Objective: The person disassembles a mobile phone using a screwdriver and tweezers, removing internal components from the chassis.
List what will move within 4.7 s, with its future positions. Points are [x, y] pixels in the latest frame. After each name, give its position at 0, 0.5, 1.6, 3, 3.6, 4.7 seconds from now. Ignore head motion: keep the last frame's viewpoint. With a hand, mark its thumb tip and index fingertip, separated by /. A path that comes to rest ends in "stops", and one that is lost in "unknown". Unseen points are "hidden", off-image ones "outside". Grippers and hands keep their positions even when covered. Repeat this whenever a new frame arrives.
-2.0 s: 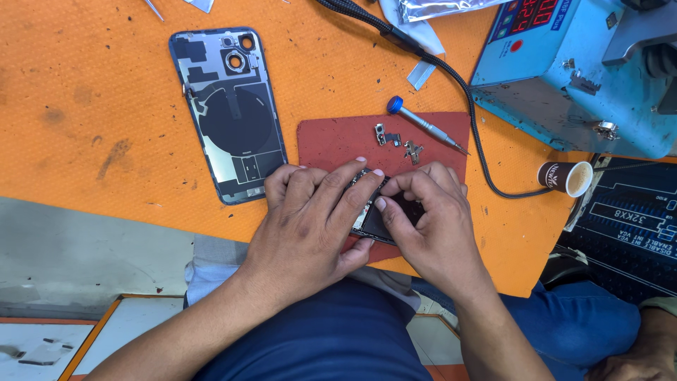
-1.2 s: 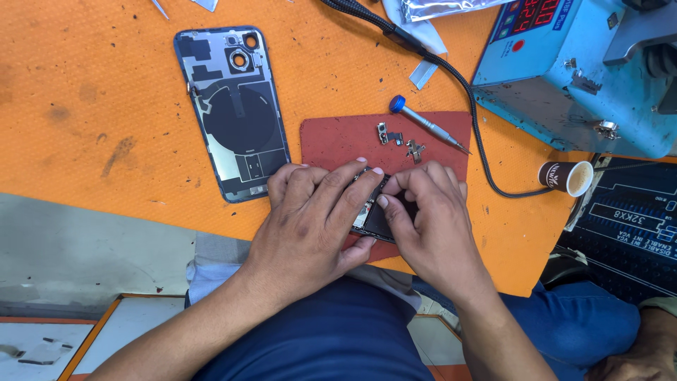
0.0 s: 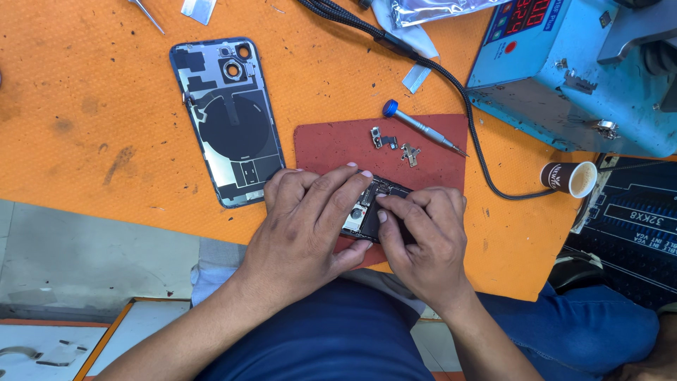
opened phone chassis: [379, 214] [396, 221] [386, 198] [422, 221] [422, 221] [402, 219]
black and grey screwdriver: hidden hidden hidden hidden [512, 264] [459, 229]
left hand: [362, 253]/[364, 177] [364, 252]/[366, 180] outside unknown
right hand: [383, 214]/[383, 200] [438, 162]/[444, 143] [390, 220]/[432, 184] [461, 258]/[496, 235] [467, 260]/[520, 250] [438, 224]/[491, 223]

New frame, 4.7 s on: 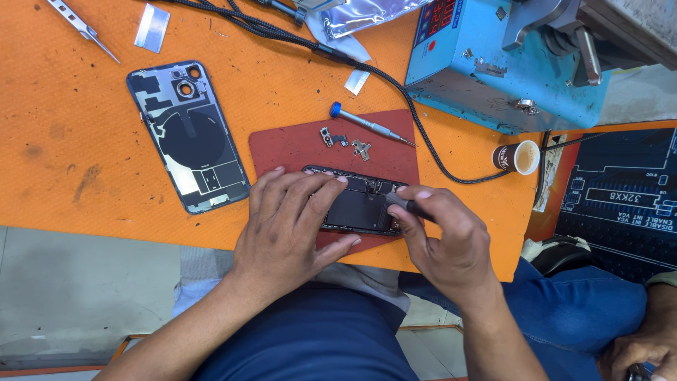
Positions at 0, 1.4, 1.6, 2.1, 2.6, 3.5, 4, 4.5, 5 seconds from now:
black and grey screwdriver: [410, 206] [418, 197] [419, 198] [416, 196] [417, 199] [421, 198] [449, 198] [481, 226] [488, 228]
left hand: [355, 245]/[339, 182] [336, 228]/[326, 181] [331, 227]/[323, 181] [332, 227]/[323, 181] [332, 226]/[324, 182] [332, 224]/[325, 182] [336, 225]/[330, 189] [397, 235]/[403, 217] [368, 242]/[361, 204]
right hand: [396, 208]/[432, 194] [399, 205]/[434, 180] [400, 205]/[435, 177] [403, 205]/[435, 172] [398, 209]/[436, 176] [400, 206]/[445, 175] [420, 205]/[484, 176] [451, 230]/[528, 201] [459, 228]/[540, 207]

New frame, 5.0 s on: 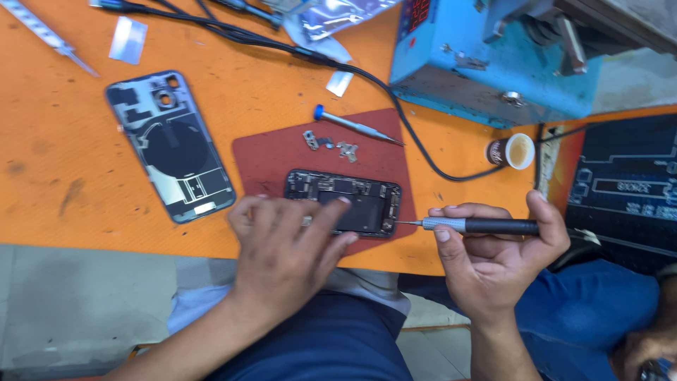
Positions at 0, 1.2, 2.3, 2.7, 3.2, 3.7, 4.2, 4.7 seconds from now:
opened phone chassis: [343, 203] [330, 206] [317, 209] stops
black and grey screwdriver: [473, 225] [356, 200] [314, 209] [322, 206] stops
left hand: [352, 243]/[343, 204] [327, 241]/[288, 175] [324, 244]/[282, 176] stops
right hand: [445, 226]/[523, 202] [338, 207]/[375, 166] [319, 223]/[312, 202] [325, 222]/[318, 191] [325, 220]/[319, 187] [326, 218]/[321, 189] [325, 223]/[315, 197] [325, 219]/[319, 192]

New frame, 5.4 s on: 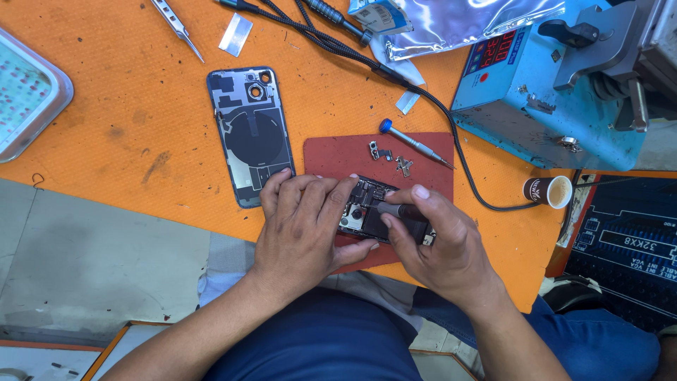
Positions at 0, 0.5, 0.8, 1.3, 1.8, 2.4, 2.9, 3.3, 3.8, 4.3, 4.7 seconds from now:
opened phone chassis: [378, 214] [379, 214] [378, 214] [381, 214] [390, 209] [388, 207] [400, 215] [392, 213] [390, 222] [383, 225] [364, 222]
black and grey screwdriver: [400, 211] [398, 212] [404, 213] [426, 209] [519, 237] [538, 244] [492, 204] [508, 219] stops
left hand: [374, 248]/[351, 178] [373, 248]/[351, 178] [372, 249]/[351, 178] [373, 248]/[353, 180] [405, 253]/[404, 222] [424, 245]/[427, 233] [351, 241]/[353, 218] [346, 276]/[350, 258] [352, 278]/[365, 265] [377, 250]/[379, 218] [363, 216]/[361, 191]
right hand: [387, 222]/[415, 195] [386, 223]/[418, 194] [383, 224]/[419, 192] [396, 219]/[442, 184] [460, 240]/[537, 214] [475, 246]/[561, 222] [460, 220]/[479, 189] [411, 262]/[427, 195] [410, 270]/[434, 185] [392, 282]/[436, 191] [380, 279]/[434, 215]

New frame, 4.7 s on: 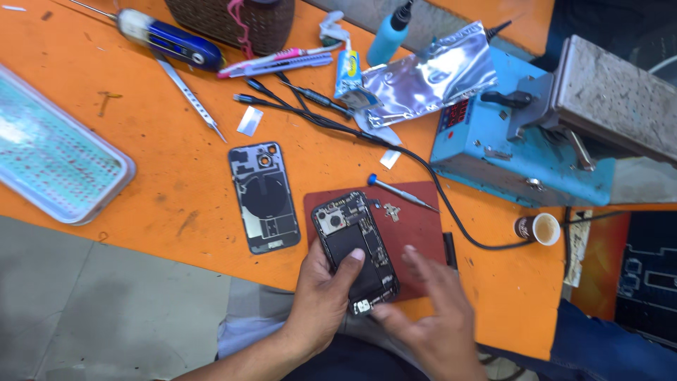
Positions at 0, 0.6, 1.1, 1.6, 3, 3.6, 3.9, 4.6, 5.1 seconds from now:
opened phone chassis: [355, 254] [294, 271] [277, 256] [272, 255] [235, 206] [240, 210] [247, 220] [382, 266] [380, 261]
perforated metal tweezers: [193, 101] [193, 101] [193, 101] [193, 101] [193, 101] [193, 101] [193, 101] [193, 101] [207, 110]
pink string: [241, 25] [241, 25] [278, 33] [300, 66] [277, 89] [275, 89] [257, 41] stops
left hand: [357, 251]/[356, 232] [295, 267]/[287, 239] [273, 251]/[276, 225] [265, 247]/[275, 226] [234, 205]/[223, 183] [240, 209]/[227, 183] [254, 226]/[244, 200] [323, 283]/[331, 258] [242, 142]/[214, 154]
right hand: [379, 308]/[416, 246] [255, 92]/[275, 94] [277, 48]/[284, 62] [338, 122]/[326, 117] [304, 187]/[298, 190] [302, 182]/[295, 187] [305, 243]/[327, 179] [398, 310]/[423, 249] [402, 309]/[418, 255]

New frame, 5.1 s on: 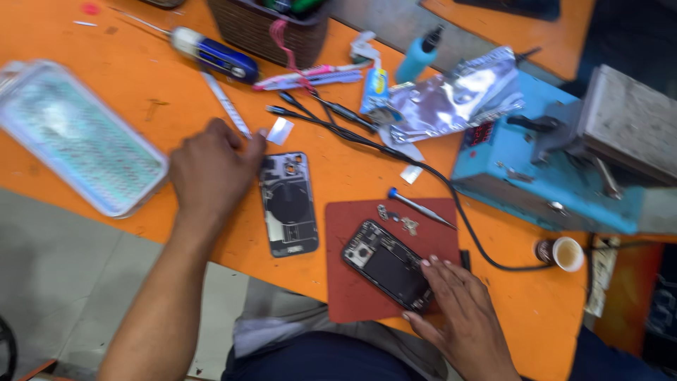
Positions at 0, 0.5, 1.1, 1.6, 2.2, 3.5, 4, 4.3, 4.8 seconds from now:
perforated metal tweezers: [227, 106] [192, 117] [414, 315] [453, 217] [443, 211] [444, 209] [445, 210] [443, 210] [451, 211]
left hand: [259, 139]/[232, 149] [195, 148]/[200, 171] [363, 336]/[341, 346] [358, 245]/[352, 234] [357, 237]/[357, 218] [376, 227]/[366, 216] [377, 223]/[370, 218] [375, 222]/[370, 218] [376, 229]/[369, 220]
right hand: [410, 316]/[429, 263] [425, 318]/[435, 293] [387, 339]/[381, 316] [422, 223]/[426, 212] [409, 221]/[409, 211] [414, 215]/[416, 210] [418, 214]/[419, 208] stops

